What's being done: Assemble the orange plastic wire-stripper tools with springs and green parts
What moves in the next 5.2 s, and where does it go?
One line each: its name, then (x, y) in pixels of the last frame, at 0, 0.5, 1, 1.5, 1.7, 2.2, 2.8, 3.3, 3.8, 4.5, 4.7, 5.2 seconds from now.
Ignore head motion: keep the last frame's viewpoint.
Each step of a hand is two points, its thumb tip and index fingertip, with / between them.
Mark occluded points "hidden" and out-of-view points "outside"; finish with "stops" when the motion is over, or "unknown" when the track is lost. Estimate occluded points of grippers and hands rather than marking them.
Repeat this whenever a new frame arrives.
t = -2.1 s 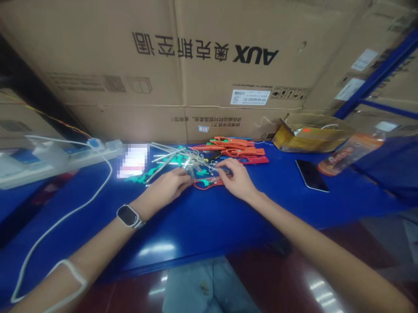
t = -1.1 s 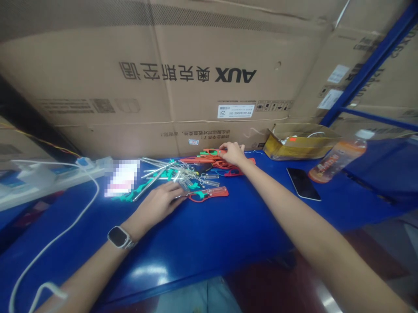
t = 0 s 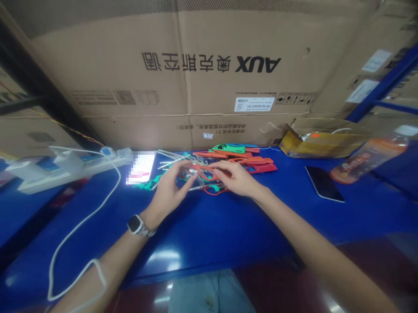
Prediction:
orange lighter body with metal tube: (214, 187) (212, 188) (209, 191) (207, 194) (205, 194) (201, 192) (202, 193) (201, 193) (199, 194) (198, 195) (199, 192) (200, 177)
orange plastic shell half: (210, 167) (229, 176) (217, 186) (217, 190) (214, 191) (211, 188) (213, 189) (212, 189) (210, 190) (206, 191) (207, 189) (207, 178)
left hand: (196, 176)/(196, 164) (200, 192)/(201, 185) (199, 190)/(198, 191) (196, 192)/(194, 192) (193, 192)/(192, 192) (190, 192)/(189, 192) (190, 193)/(190, 191) (190, 192)/(190, 192) (191, 193)/(189, 191) (191, 192)/(190, 191) (190, 189)/(190, 187) (187, 164)/(187, 172)
right hand: (213, 172)/(205, 168) (221, 182)/(221, 173) (212, 196)/(209, 186) (212, 199)/(208, 189) (210, 199)/(204, 188) (209, 197)/(200, 188) (210, 198)/(201, 188) (208, 198)/(201, 189) (204, 199)/(200, 191) (202, 199)/(211, 197) (204, 196)/(214, 194) (204, 184)/(212, 183)

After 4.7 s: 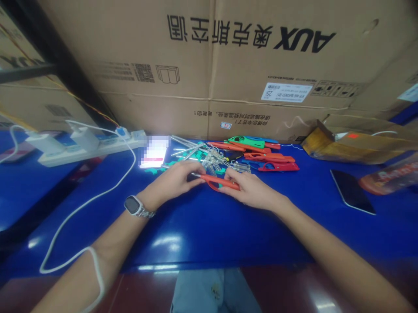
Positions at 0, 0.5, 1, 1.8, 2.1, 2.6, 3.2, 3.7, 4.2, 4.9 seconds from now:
orange lighter body with metal tube: (216, 184) (219, 168) (208, 159) (206, 162) (206, 165) (206, 165) (215, 157) (217, 163) stops
orange plastic shell half: (223, 182) (225, 170) (211, 161) (208, 165) (208, 168) (209, 169) (214, 158) (214, 164) stops
left hand: (206, 180)/(205, 177) (205, 152)/(204, 162) (204, 134)/(208, 146) (199, 135)/(206, 150) (201, 135)/(207, 147) (203, 136)/(210, 146) (226, 157)/(225, 162) (222, 169)/(224, 171) (222, 169)/(223, 173) (223, 171)/(222, 174)
right hand: (219, 189)/(230, 188) (221, 176)/(229, 176) (205, 165)/(206, 160) (209, 180)/(210, 177) (207, 180)/(207, 179) (204, 177)/(204, 188) (217, 170)/(215, 171) (225, 154)/(226, 167) (225, 154)/(225, 161) (226, 156)/(230, 162)

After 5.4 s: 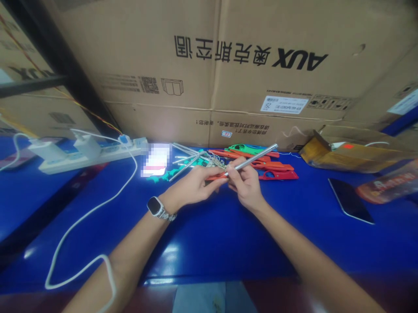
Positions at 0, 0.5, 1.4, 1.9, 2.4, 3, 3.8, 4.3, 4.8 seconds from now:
orange lighter body with metal tube: (217, 177) (218, 175) (215, 176) (214, 176) (215, 176) (211, 192) (152, 216) (154, 219) (185, 163)
orange plastic shell half: (215, 177) (215, 176) (212, 177) (212, 177) (211, 188) (211, 202) (148, 232) (151, 232) hidden
left hand: (227, 180)/(224, 187) (225, 177)/(221, 183) (222, 177)/(221, 182) (222, 179)/(219, 185) (227, 176)/(222, 187) (218, 159)/(221, 167) (170, 174)/(172, 185) (173, 174)/(173, 185) (193, 163)/(188, 172)
right hand: (228, 168)/(231, 173) (228, 163)/(235, 169) (224, 167)/(229, 171) (226, 162)/(231, 173) (227, 159)/(228, 172) (205, 180)/(207, 191) (189, 166)/(185, 166) (184, 172)/(182, 169) (222, 143)/(221, 145)

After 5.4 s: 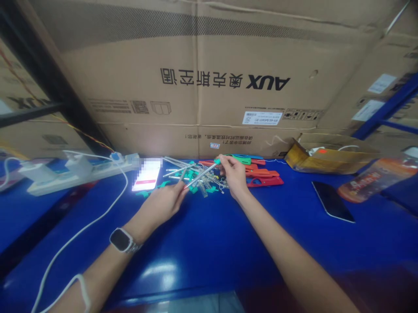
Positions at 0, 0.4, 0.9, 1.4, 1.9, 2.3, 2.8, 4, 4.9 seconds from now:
small green plastic collar: (217, 162) (215, 162) (215, 167) (213, 165) (213, 167) (204, 174) (189, 185) (196, 179) (180, 155)
left hand: (186, 189)/(181, 194) (186, 191)/(182, 196) (186, 190)/(184, 194) (185, 188)/(181, 193) (184, 189)/(181, 194) (186, 189)/(185, 194) (190, 190)/(190, 181) (188, 189)/(183, 199) (177, 172)/(188, 197)
right hand: (219, 154)/(217, 160) (216, 158)/(217, 161) (215, 162)/(214, 164) (214, 162)/(213, 163) (214, 165)/(215, 167) (205, 178)/(207, 175) (188, 185)/(191, 183) (196, 170)/(201, 176) (183, 195)/(195, 194)

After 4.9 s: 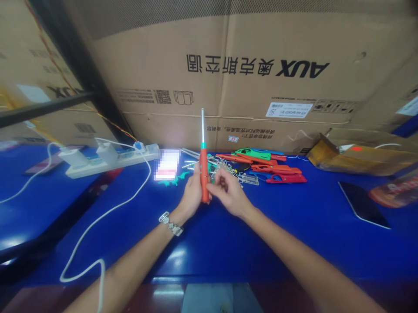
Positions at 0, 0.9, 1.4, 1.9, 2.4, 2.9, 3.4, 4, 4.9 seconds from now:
orange lighter body with metal tube: (204, 174) (210, 176) (212, 174) (210, 194) (206, 197) (208, 196) (205, 198) stops
orange plastic shell half: (205, 177) (215, 180) (218, 179) (216, 193) (212, 195) (214, 195) (210, 196) stops
small green plastic collar: (203, 146) (192, 155) (194, 158) hidden hidden hidden hidden hidden (179, 203)
black and yellow screwdriver: (240, 166) (240, 166) (240, 166) (240, 166) (236, 176) (233, 166) (223, 177) (212, 161) (234, 156)
left hand: (199, 163)/(209, 188) (212, 167)/(210, 172) (201, 163)/(198, 180) (217, 202)/(218, 188) (210, 202)/(208, 195) (215, 195)/(210, 188) (216, 184)/(212, 179) (211, 167)/(212, 158) (195, 165)/(195, 170)
right hand: (206, 185)/(217, 185) (217, 189)/(222, 190) (217, 182)/(215, 187) (218, 199)/(217, 193) (233, 179)/(230, 176) (228, 165)/(227, 167) (225, 154)/(228, 158) (222, 162)/(225, 157) (221, 161)/(221, 163)

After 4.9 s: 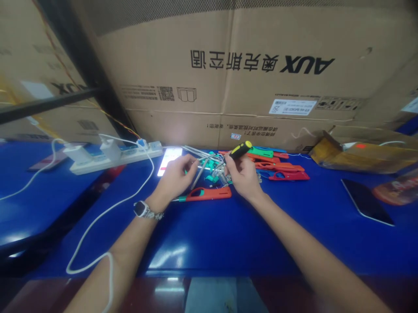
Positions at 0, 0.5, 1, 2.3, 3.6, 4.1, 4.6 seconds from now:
black and yellow screwdriver: (238, 152) (225, 159) (243, 153) (246, 151) (237, 155) (233, 158) (233, 157)
left hand: (198, 161)/(199, 167) (199, 171)/(199, 175) (209, 176)/(208, 175) (213, 180)/(212, 184) (223, 195)/(218, 188) (223, 195)/(218, 188) (226, 179)/(224, 177)
right hand: (225, 157)/(224, 159) (215, 163)/(216, 167) (231, 153)/(231, 161) (232, 156)/(231, 159) (224, 165)/(231, 165) (221, 170)/(226, 167) (221, 166)/(230, 167)

